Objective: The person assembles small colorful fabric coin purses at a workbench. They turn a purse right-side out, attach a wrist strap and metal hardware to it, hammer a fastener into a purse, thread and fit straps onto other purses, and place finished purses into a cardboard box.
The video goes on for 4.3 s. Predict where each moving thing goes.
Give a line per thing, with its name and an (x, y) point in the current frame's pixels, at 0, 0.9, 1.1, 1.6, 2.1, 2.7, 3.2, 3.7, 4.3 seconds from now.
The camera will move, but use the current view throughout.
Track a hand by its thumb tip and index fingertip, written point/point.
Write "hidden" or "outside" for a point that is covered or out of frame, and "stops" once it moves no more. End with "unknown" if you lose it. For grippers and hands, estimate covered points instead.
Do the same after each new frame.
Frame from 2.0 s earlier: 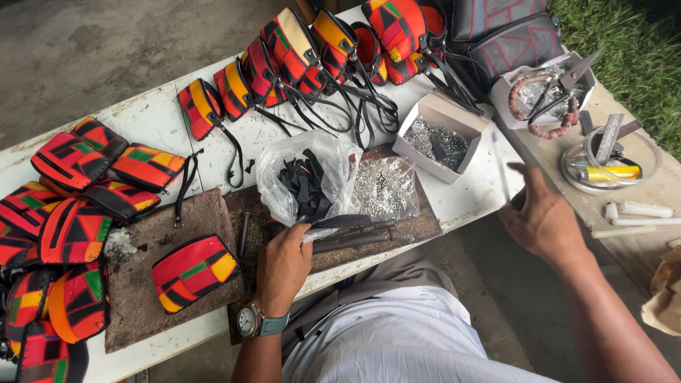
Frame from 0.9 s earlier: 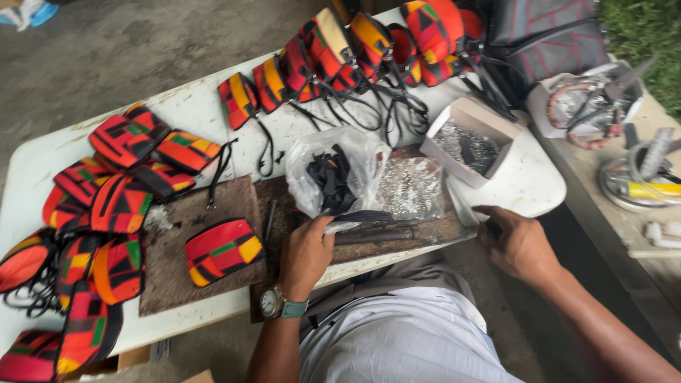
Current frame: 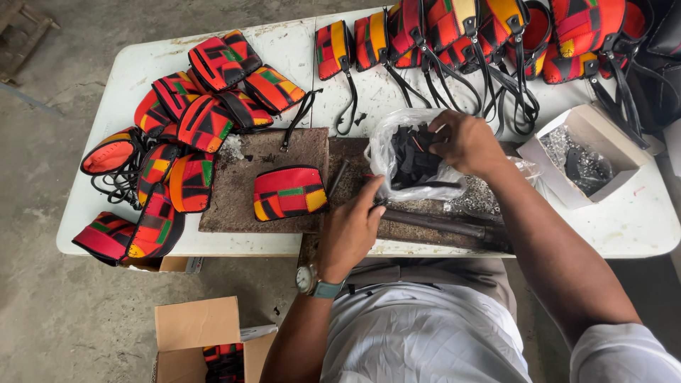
black wrist strap with metal ring: hidden (441, 238) (435, 237) (426, 243) (432, 241) (446, 265) (435, 266) (416, 290) (423, 278)
small black leather tab: (438, 134) (477, 181) (478, 169) (467, 203) (463, 210) (467, 220) (463, 232) (453, 250) (438, 236)
left hand: (383, 209)/(379, 179) (453, 200)/(448, 191) (444, 199)/(443, 193) (417, 201)/(418, 193) (443, 215)/(439, 198) (448, 228)/(450, 211) (445, 238)/(449, 225) (448, 264)/(446, 244) (438, 249)/(437, 226)
right hand: (431, 151)/(433, 133) (474, 191)/(476, 168) (479, 178)/(493, 150) (463, 215)/(463, 197) (460, 224)/(463, 208) (472, 234)/(476, 221) (471, 244)/(475, 239) (458, 253)/(465, 252) (460, 250)/(461, 244)

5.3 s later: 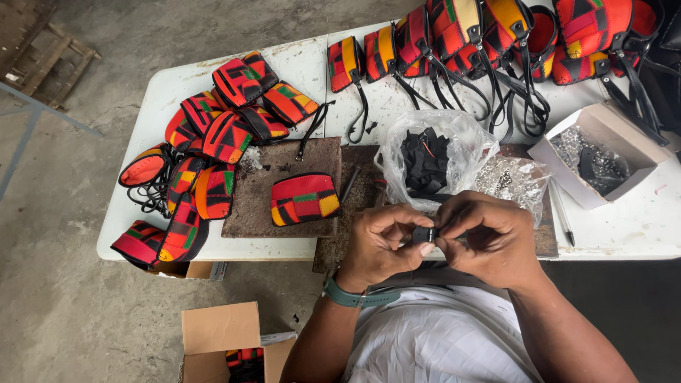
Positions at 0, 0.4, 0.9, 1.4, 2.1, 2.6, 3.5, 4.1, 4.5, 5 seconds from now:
red patchwork coin purse: (304, 199) (304, 199) (304, 199) (311, 194) (316, 182) (311, 182) (357, 182) (372, 186) (382, 186) (366, 187)
black wrist strap with metal ring: (424, 238) (429, 229) (404, 217) (385, 208) (371, 210) (366, 194) (481, 247) (445, 271) (448, 273) (392, 263)
small black leather tab: (424, 234) (426, 225) (398, 216) (429, 205) (388, 250) (391, 218) (438, 173) (396, 205) (396, 212) (371, 218)
left hand: (426, 246)/(426, 224) (424, 236)/(426, 218) (408, 226)/(392, 194) (353, 169)/(338, 161) (313, 170)/(304, 177) (307, 202)/(313, 186) (358, 201)/(362, 187) (374, 202)/(381, 196) (389, 209)/(396, 209) (365, 207)/(368, 193)
right hand: (441, 240)/(450, 236) (445, 235)/(447, 217) (402, 233)/(396, 212) (441, 208)/(425, 202) (387, 265)/(384, 242) (395, 228)/(397, 215) (475, 163)/(442, 146) (404, 212)/(400, 214) (403, 212)/(404, 222) (468, 189)/(460, 184)

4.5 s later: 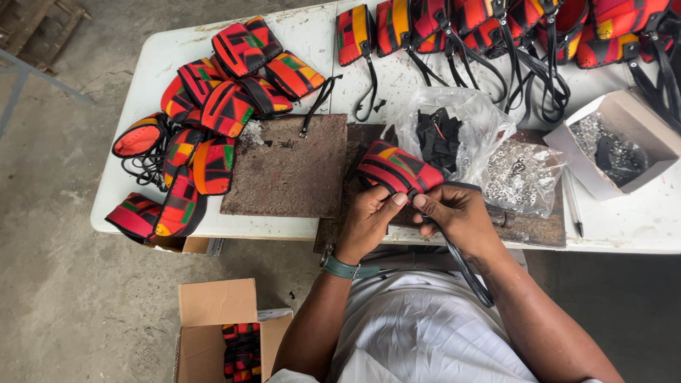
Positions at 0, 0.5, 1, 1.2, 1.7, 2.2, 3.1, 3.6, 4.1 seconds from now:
red patchwork coin purse: (399, 170) (383, 170) (386, 161) (414, 153) (484, 140) (470, 145) (456, 143) (462, 142) (472, 185)
black wrist strap with metal ring: (464, 264) (405, 250) (414, 227) (440, 237) (489, 227) (473, 234) (482, 226) (489, 230) (472, 279)
small black leather tab: (412, 198) (385, 203) (388, 187) (412, 185) (470, 165) (454, 163) (473, 186) (473, 190) (473, 193)
left hand: (406, 195)/(412, 195) (380, 191)/(383, 176) (379, 181)/(383, 164) (399, 170)/(405, 150) (462, 148)/(471, 135) (449, 140)/(459, 133) (467, 181)/(468, 168) (475, 196)/(479, 181) (460, 185)/(467, 189)
right hand: (419, 198)/(419, 209) (492, 178)/(483, 172) (639, 134)/(650, 127) (622, 150)/(624, 143) (599, 153)/(602, 160) (622, 150)/(622, 138) (478, 189)/(515, 173) (484, 195)/(514, 164) (483, 214)/(497, 161)

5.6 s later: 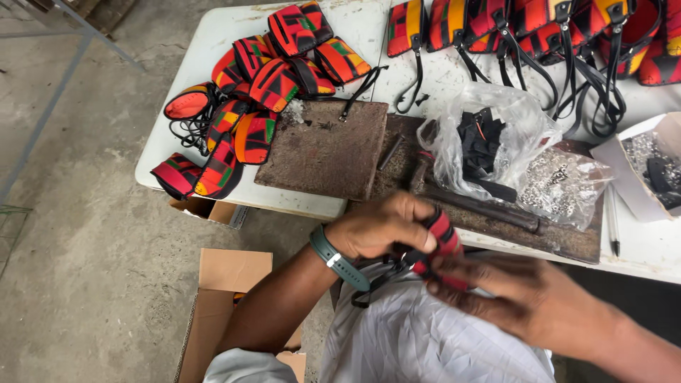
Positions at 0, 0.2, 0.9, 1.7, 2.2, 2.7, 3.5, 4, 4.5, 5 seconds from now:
red patchwork coin purse: (438, 250) (417, 269) (370, 238) (351, 241) (359, 252) (361, 255) (361, 267) (369, 235) (374, 244) (442, 224)
black wrist strap with metal ring: (378, 285) (364, 288) (336, 227) (286, 246) (294, 255) (292, 259) (293, 268) hidden hidden hidden
small black leather tab: (413, 259) (402, 275) (386, 226) hidden hidden hidden hidden hidden hidden hidden
metal claw hammer: (470, 203) (470, 203) (470, 203) (470, 203) (455, 209) (438, 166) (385, 284) (443, 188) (527, 181) (527, 181)
short metal punch rod: (390, 152) (390, 152) (388, 132) (345, 220) (353, 233) (353, 234) (351, 245) (355, 224) (359, 223) (368, 198)
left hand: (430, 245)/(449, 242) (421, 269)/(432, 272) (386, 145)/(376, 140) (352, 225)/(352, 218) (360, 239)/(361, 230) (359, 240)/(360, 233) (359, 250)/(361, 242) (365, 218)/(364, 211) (369, 221)/(362, 218) (401, 148)/(383, 147)
right hand: (470, 314)/(439, 292) (445, 323)/(415, 306) (386, 269)/(379, 249) (365, 263)/(350, 249) (429, 220)/(439, 201) (453, 192)/(464, 172) (407, 254)/(403, 238) (461, 201)/(439, 172) (376, 261)/(366, 255) (482, 233)/(491, 209)

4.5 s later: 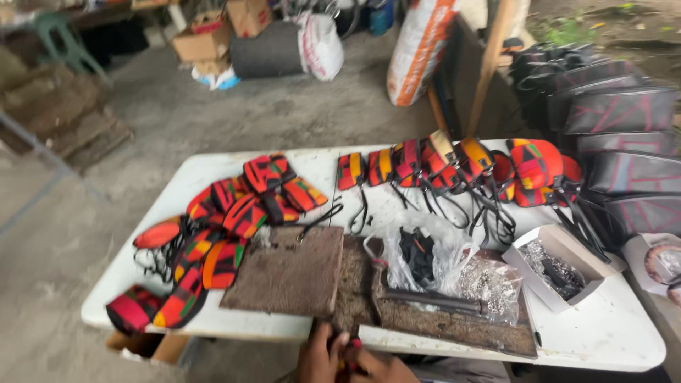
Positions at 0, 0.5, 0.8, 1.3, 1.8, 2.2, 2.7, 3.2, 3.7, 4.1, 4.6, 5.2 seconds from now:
red patchwork coin purse: (351, 356) (410, 323) (429, 283) (424, 276) (429, 283) (428, 285) (424, 289) (417, 299) (405, 308) (420, 269) (421, 271) (442, 265)
black wrist strap with metal ring: hidden hidden (391, 247) (429, 300) (441, 237) (440, 235) (429, 237) (425, 241) (403, 249) (407, 214) (406, 222) (429, 210)
small black leather tab: hidden hidden hidden (426, 253) (418, 257) (419, 262) (421, 266) (413, 279) (394, 289) (403, 260) (408, 252) (428, 253)
short metal punch rod: (335, 335) (340, 307) (343, 291) (348, 267) stops
left hand: (345, 332)/(337, 330) (366, 259)/(350, 260) (397, 261)/(410, 255) (421, 265)/(426, 260) (420, 276)/(426, 268) (423, 280)/(428, 271) (420, 277)/(421, 277) (411, 292)/(412, 291) (396, 297)/(392, 302) (406, 270)/(406, 269) (409, 259)/(408, 262) (430, 262)/(433, 258)
right hand: (355, 376)/(345, 369) (445, 328)/(447, 303) (475, 286)/(483, 267) (436, 286)/(430, 268) (452, 250)/(460, 240) (442, 266)/(436, 255) (437, 284)/(439, 274) (430, 297)/(430, 288) (533, 252)/(535, 241) (541, 258)/(557, 270) (542, 254)/(552, 268) (499, 265)/(499, 259)

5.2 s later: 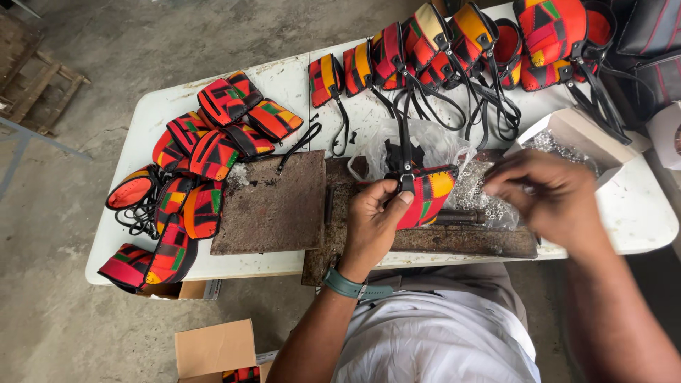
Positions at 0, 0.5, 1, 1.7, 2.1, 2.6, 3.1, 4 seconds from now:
red patchwork coin purse: (424, 197) (408, 187) (409, 202) (409, 241) (388, 241) (373, 294) (341, 324) (321, 305)
black wrist strap with metal ring: (403, 130) (376, 131) (386, 140) (395, 177) (379, 177) (403, 236) (391, 271) (368, 284)
small black leather tab: (406, 184) (409, 187) (419, 205) (394, 216) (372, 215) (376, 255) (349, 298) (328, 285)
short metal punch rod: (329, 203) (329, 203) (329, 203) (329, 203) (329, 203) (329, 203) (314, 183) (296, 235)
left hand: (409, 196)/(413, 189) (406, 205)/(407, 200) (411, 224)/(411, 222) (395, 226)/(396, 223) (370, 221)/(377, 217) (374, 261)/(376, 262) (326, 199)/(325, 203) (296, 243)/(298, 227)
right hand: (494, 189)/(494, 182) (416, 207)/(439, 191) (427, 218)/(439, 175) (417, 281)/(410, 237) (421, 361)/(407, 331) (407, 310)/(395, 285) (375, 343)/(365, 328) (350, 323)/(340, 314)

